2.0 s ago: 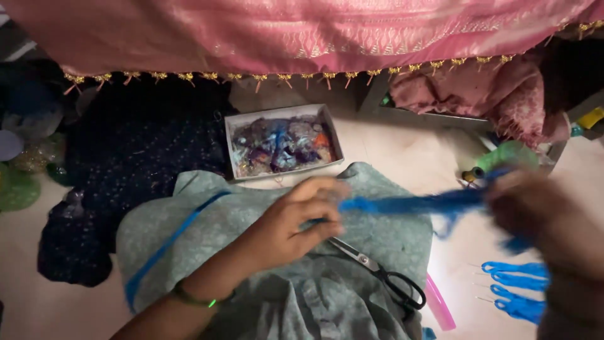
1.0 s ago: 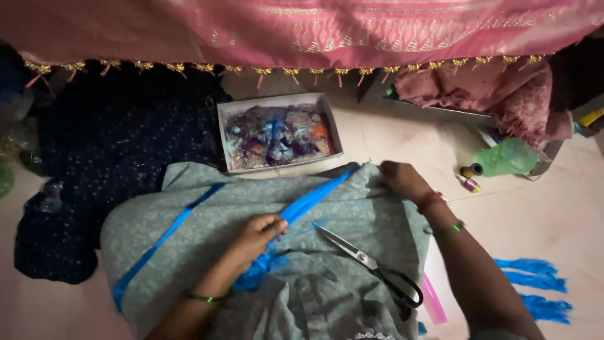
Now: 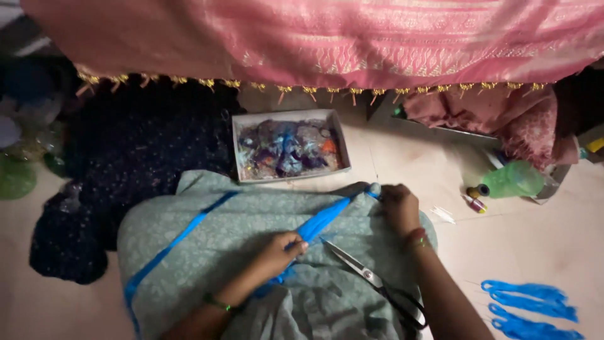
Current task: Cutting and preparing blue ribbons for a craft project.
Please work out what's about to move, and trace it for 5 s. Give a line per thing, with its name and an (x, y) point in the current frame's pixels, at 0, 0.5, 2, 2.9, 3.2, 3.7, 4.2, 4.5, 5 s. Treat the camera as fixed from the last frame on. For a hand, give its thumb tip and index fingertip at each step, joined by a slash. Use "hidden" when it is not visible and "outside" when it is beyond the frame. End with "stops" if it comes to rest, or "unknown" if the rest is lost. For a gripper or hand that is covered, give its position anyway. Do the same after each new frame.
thick blue thread bundle: (323, 219) (298, 216) (402, 216) (406, 208) stops
thin blue thread strand: hidden hidden hidden (354, 259) (371, 258) (360, 264) (343, 267) (280, 213) (210, 211)
pink plastic comb: hidden hidden hidden (435, 309) (455, 274) (430, 275) (483, 298) hidden hidden
left hand: (306, 246)/(303, 252) (258, 225)/(255, 223) (276, 254)/(278, 258) (313, 237)/(314, 244) (331, 247)/(331, 255) (326, 257)/(324, 264) (306, 244)/(305, 251) (242, 188)/(237, 189) (173, 209)/(165, 206)
right hand: (386, 196)/(381, 191) (379, 213)/(376, 210) (440, 229)/(430, 216) (435, 311)/(440, 300) (470, 298)/(471, 288) (444, 291)/(440, 274) (478, 299)/(477, 291) (466, 304)/(469, 293) (272, 214)/(263, 217)

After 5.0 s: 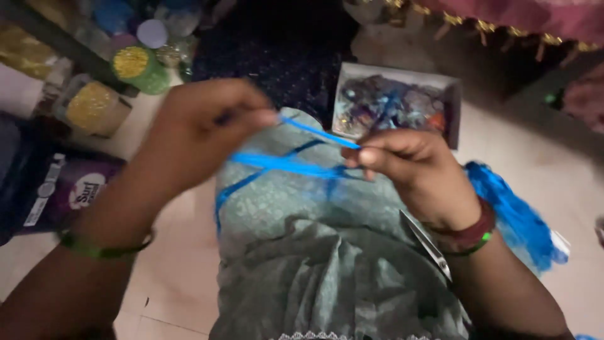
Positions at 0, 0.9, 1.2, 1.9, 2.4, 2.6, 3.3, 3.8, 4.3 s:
thin blue thread strand: (302, 137) (299, 214) (310, 219) (300, 209) (278, 179) (277, 183) (274, 187) (443, 238) (506, 268)
thin blue thread strand: (247, 181) (247, 181) (269, 174) (248, 199) hidden hidden hidden hidden hidden
left hand: (271, 122)/(263, 120) (188, 208)/(182, 192) (243, 193)/(241, 189) (295, 217)/(300, 203) (250, 215)/(245, 216) (250, 218)/(245, 219) (255, 195)/(243, 177) (402, 232)/(396, 228) (479, 264)/(472, 259)
right hand: (361, 157)/(349, 159) (389, 189)/(387, 191) (400, 193)/(398, 194) (318, 199)/(310, 196) (309, 144)/(311, 141) (314, 136)/(313, 133) (303, 180)/(297, 170) (496, 259)/(489, 255) (484, 325)/(499, 308)

